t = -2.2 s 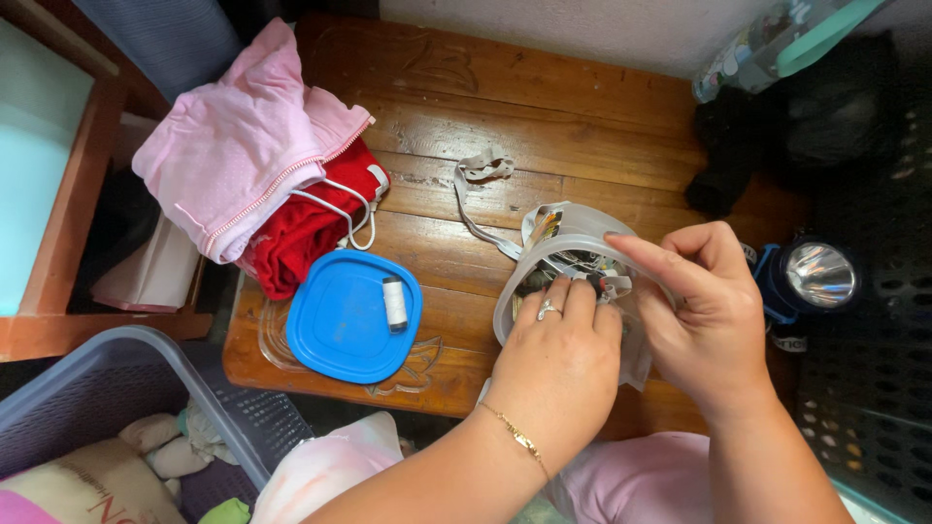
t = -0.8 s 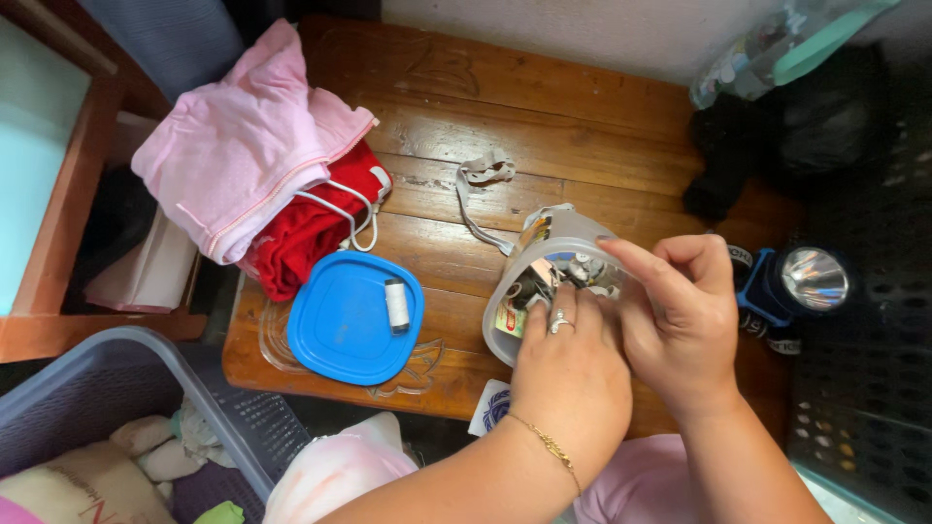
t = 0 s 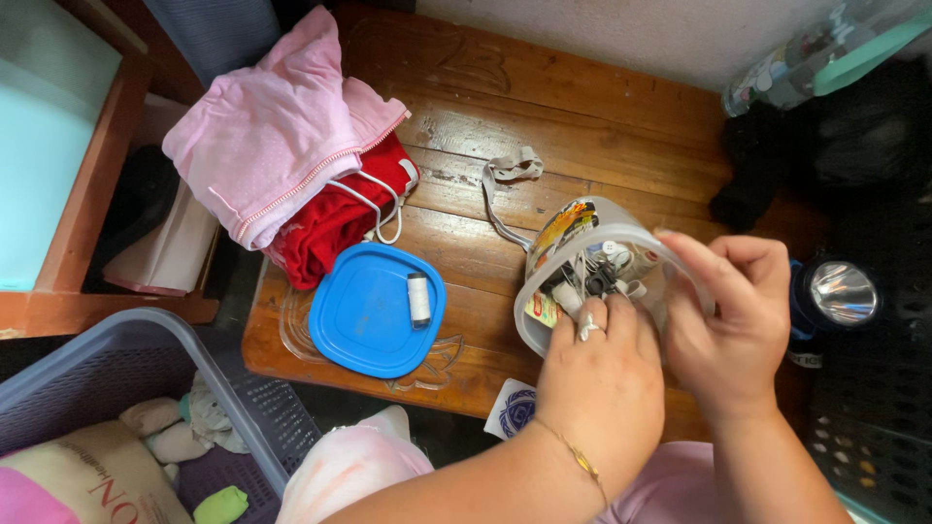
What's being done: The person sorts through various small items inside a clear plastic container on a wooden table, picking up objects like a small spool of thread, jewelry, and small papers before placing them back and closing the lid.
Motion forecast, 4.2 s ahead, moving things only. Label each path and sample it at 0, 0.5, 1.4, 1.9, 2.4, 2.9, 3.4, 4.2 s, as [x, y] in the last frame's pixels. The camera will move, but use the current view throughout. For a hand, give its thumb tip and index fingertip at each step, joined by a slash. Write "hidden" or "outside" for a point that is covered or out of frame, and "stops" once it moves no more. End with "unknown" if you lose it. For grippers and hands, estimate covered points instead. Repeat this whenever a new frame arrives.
clear plastic container: [600, 277] [632, 239] [611, 258] [625, 291] [637, 289] [631, 279] [637, 287] [636, 291]
left hand: [643, 362]/[630, 325] [555, 226]/[551, 198] [554, 259]/[585, 191] [557, 274]/[603, 221] [568, 287]/[621, 233] [567, 273]/[607, 218] [570, 287]/[617, 230] [566, 288]/[614, 232]
right hand: [674, 268]/[674, 242] [704, 264]/[698, 230] [609, 283]/[632, 260] [570, 332]/[574, 287] [569, 303]/[570, 257] [568, 329]/[570, 282] [562, 325]/[566, 272] [569, 338]/[568, 289]

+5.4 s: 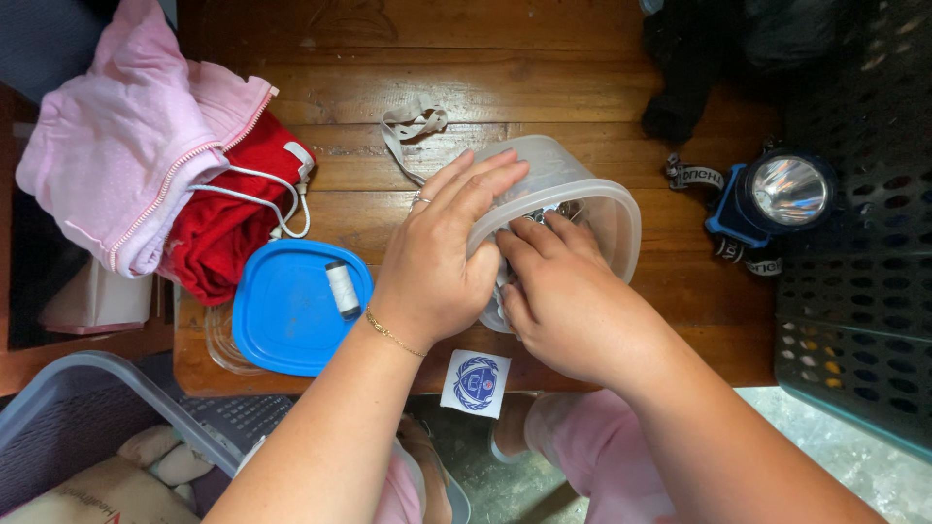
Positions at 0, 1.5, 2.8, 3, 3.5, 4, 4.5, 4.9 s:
clear plastic container: [553, 227] [562, 227] [555, 224] [554, 224] [549, 225] [529, 224] [527, 231] [541, 237]
left hand: [480, 240]/[519, 169] [503, 255]/[543, 178] [495, 242]/[523, 166] [494, 241]/[524, 164] [485, 233]/[513, 161] [468, 226]/[485, 151] [469, 246]/[490, 159] [469, 244]/[498, 166]
right hand: [511, 291]/[504, 234] [492, 249]/[497, 201] [509, 254]/[519, 186] [507, 253]/[515, 190] [535, 242]/[520, 194] [560, 189]/[561, 173] [527, 211]/[532, 186] [490, 262]/[477, 235]

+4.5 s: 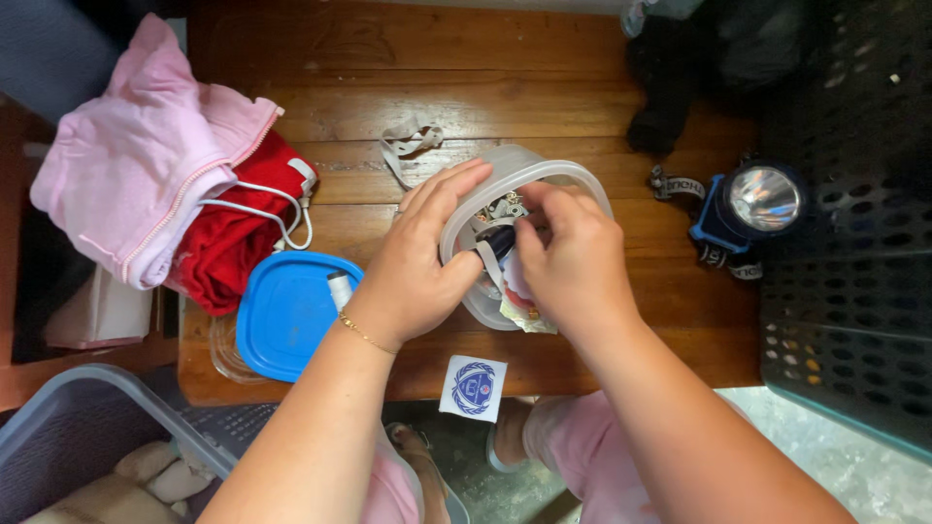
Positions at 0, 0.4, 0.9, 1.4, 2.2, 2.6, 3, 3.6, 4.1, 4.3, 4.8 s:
clear plastic container: [521, 237] [536, 243] [546, 245] [572, 260] [535, 251] [508, 242] [511, 245] [504, 232] [497, 219] stops
small orange clip: hidden hidden hidden hidden hidden [488, 214] [493, 188] [518, 180] [530, 171] [524, 174] [480, 176]
left hand: [466, 253]/[485, 171] [466, 251]/[493, 177] [489, 237]/[496, 178] [535, 248]/[530, 194] [485, 218]/[485, 182] [465, 206]/[470, 180] [470, 205]/[470, 180] [457, 196]/[456, 182] [456, 185]/[431, 145] [498, 201]/[480, 154] [467, 179]/[474, 156]
right hand: [522, 220]/[526, 196] [487, 269]/[474, 244] [491, 270]/[482, 243] [488, 233]/[496, 212] [490, 240]/[496, 221] [500, 224]/[499, 213] [514, 192]/[501, 189] [539, 184]/[528, 179] [550, 183]/[533, 177] [547, 184]/[526, 181] [509, 201]/[489, 173]

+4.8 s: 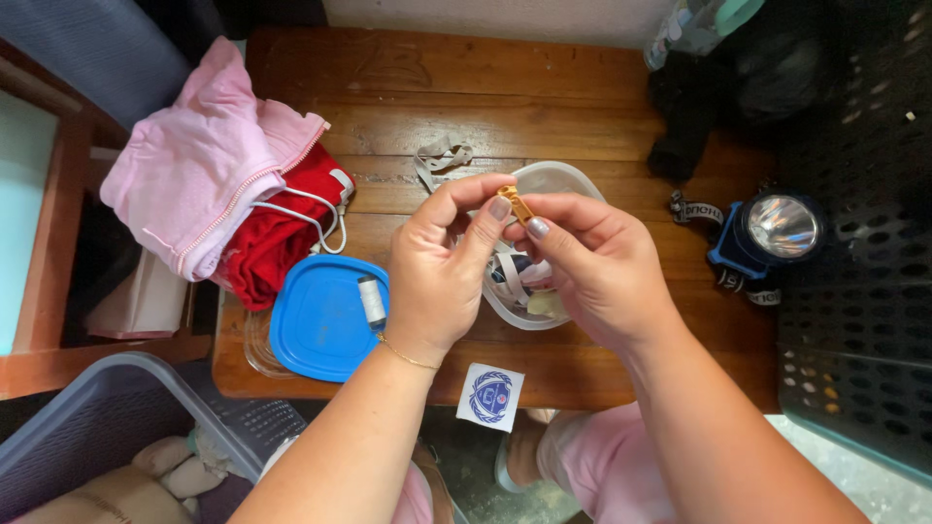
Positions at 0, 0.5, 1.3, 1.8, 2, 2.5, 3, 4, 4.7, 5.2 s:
clear plastic container: [536, 245] [536, 245] [536, 245] [536, 245] [536, 245] [549, 245] [516, 217] [500, 214] [506, 206] [522, 205]
small orange clip: [515, 204] [439, 180] [445, 172] [450, 173] [465, 179] [503, 201] hidden hidden hidden hidden
left hand: [505, 206]/[511, 186] [437, 185]/[449, 175] [437, 181]/[451, 152] [444, 184]/[454, 155] [462, 189]/[466, 162] [500, 214]/[501, 189] [518, 231]/[523, 199] [529, 263]/[522, 217] [536, 243]/[490, 199] [554, 254]/[543, 211]
right hand: [540, 228]/[523, 202] [502, 237]/[499, 202] [508, 235]/[487, 211] [515, 233]/[491, 207] [540, 224]/[519, 196] [590, 212]/[604, 188] [553, 251]/[562, 224] [545, 270]/[559, 220] [553, 266]/[579, 230] [556, 254]/[586, 214]

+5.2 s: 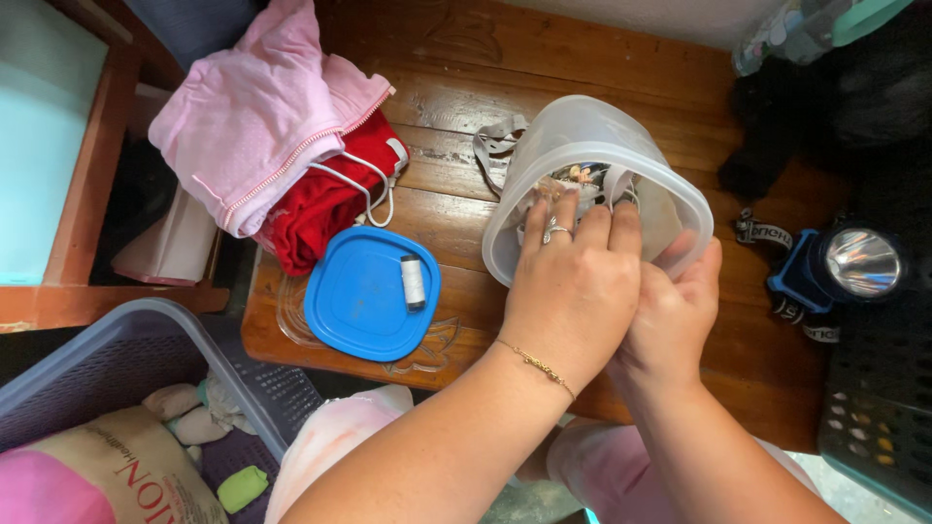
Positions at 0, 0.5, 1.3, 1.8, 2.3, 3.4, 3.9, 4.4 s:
left hand: [621, 253]/[616, 205] [611, 256]/[594, 215] [614, 252]/[588, 179] [633, 254]/[621, 194] [616, 256]/[596, 191] [616, 258]/[599, 185] [616, 256]/[601, 188] [619, 256]/[602, 192]
right hand: [620, 252]/[661, 214] [625, 259]/[663, 219] [639, 267]/[681, 214] [643, 264]/[687, 208] [641, 266]/[679, 219] [640, 268]/[680, 212] [642, 261]/[681, 216] [637, 258]/[678, 218]

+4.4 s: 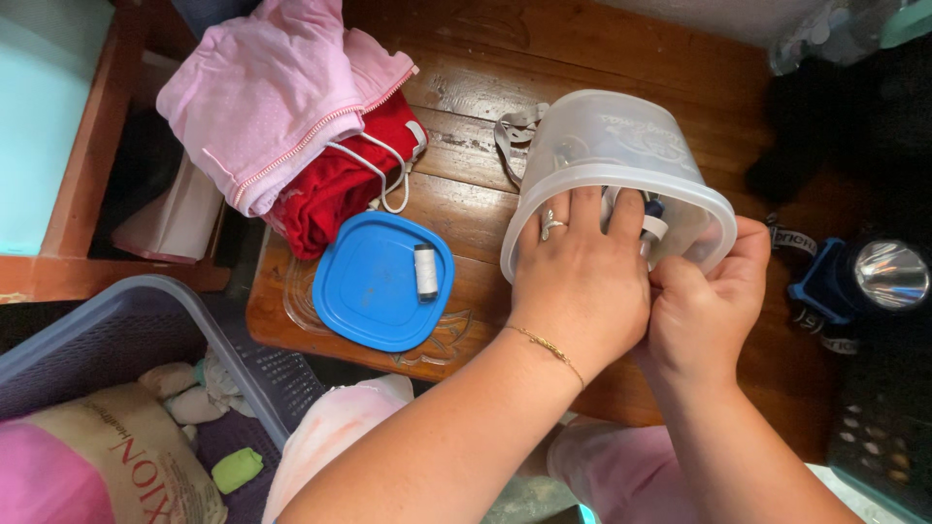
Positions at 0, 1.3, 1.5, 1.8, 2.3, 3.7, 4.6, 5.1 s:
clear plastic container: [616, 189] [607, 187] [606, 188] [593, 201] [583, 207] [568, 210] [567, 209] [580, 207]
left hand: [641, 254]/[628, 187] [641, 252]/[595, 187] [638, 249]/[590, 187] [624, 255]/[588, 186] [616, 258]/[571, 198] [611, 256]/[577, 211] [608, 252]/[571, 227] [617, 249]/[621, 204]
right hand: [658, 257]/[704, 218] [662, 255]/[706, 227] [659, 252]/[703, 223] [645, 253]/[687, 215] [636, 252]/[670, 216] [630, 261]/[655, 223] [631, 254]/[653, 218] [633, 247]/[662, 206]

